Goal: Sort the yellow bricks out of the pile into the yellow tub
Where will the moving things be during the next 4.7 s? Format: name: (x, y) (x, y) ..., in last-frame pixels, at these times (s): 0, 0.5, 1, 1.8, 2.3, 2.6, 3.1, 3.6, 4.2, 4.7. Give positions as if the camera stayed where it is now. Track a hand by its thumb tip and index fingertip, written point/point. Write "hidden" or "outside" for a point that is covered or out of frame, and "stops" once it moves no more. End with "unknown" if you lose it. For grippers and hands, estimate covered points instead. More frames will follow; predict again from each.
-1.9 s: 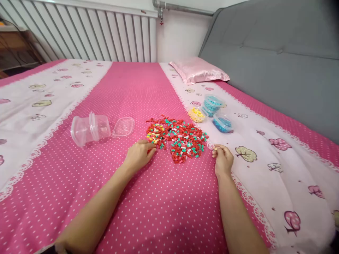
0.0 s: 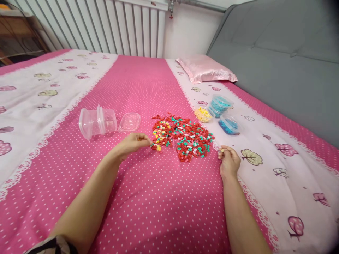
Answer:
left hand: (152, 145)/(149, 145) (151, 147)/(150, 144) (153, 139)/(152, 140) (157, 142)/(158, 139) (158, 139)/(157, 140) (150, 130)/(149, 131) (148, 129)/(150, 134) (158, 146)/(159, 145) (157, 145)/(158, 146) (152, 134)/(152, 133)

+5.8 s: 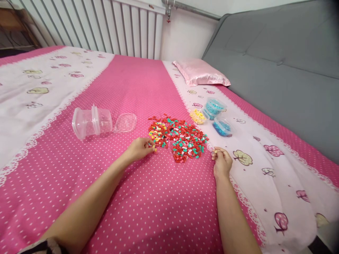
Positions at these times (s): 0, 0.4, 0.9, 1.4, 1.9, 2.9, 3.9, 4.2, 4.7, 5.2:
left hand: (156, 150)/(155, 149) (145, 135)/(149, 134) (155, 151)/(159, 148) (153, 151)/(156, 150) (154, 137)/(155, 135) (156, 146)/(161, 142) (158, 148)/(159, 147) (159, 147)/(159, 145) (162, 141)/(159, 142) unknown

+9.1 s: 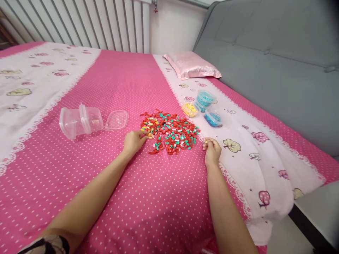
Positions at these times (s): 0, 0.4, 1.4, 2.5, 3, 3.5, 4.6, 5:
left hand: (148, 136)/(148, 134) (147, 136)/(146, 135) (138, 121)/(142, 127) (148, 131)/(146, 133) (136, 127)/(138, 128) (149, 132)/(150, 132) (150, 129)/(147, 131) (138, 126)/(141, 126)

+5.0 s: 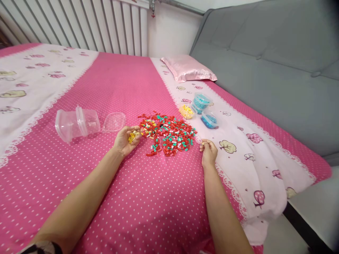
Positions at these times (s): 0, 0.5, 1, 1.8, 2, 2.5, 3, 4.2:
handful of yellow bricks: (131, 138) hidden hidden hidden (133, 139) (127, 139) (132, 122) (130, 124)
left hand: (135, 128)/(138, 128) (152, 140)/(153, 137) (151, 142)/(153, 138) (143, 129)/(141, 132) (138, 130)/(139, 131) (128, 132)/(132, 130) (129, 113)/(133, 113) (124, 120)/(131, 113)
right hand: (205, 142)/(202, 140) (204, 142)/(202, 140) (204, 142)/(202, 140) (204, 143)/(201, 140) (203, 142)/(200, 141) (201, 142)/(198, 140) (200, 141)/(197, 140) (139, 112)/(139, 109)

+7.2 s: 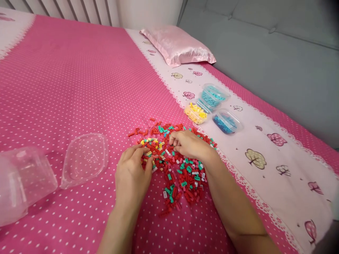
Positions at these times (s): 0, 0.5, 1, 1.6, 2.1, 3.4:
small bunch of yellow bricks: hidden hidden hidden hidden (141, 144) (130, 161)
left hand: (150, 156)/(149, 151) (156, 155)/(156, 148) (160, 162)/(162, 153) (151, 153)/(151, 148) (141, 148)/(138, 144) (119, 151)/(124, 148)
right hand: (178, 148)/(170, 147) (172, 153)/(169, 149) (186, 151)/(180, 151) (169, 143)/(163, 141) (165, 145)/(158, 144) (159, 141)/(148, 137)

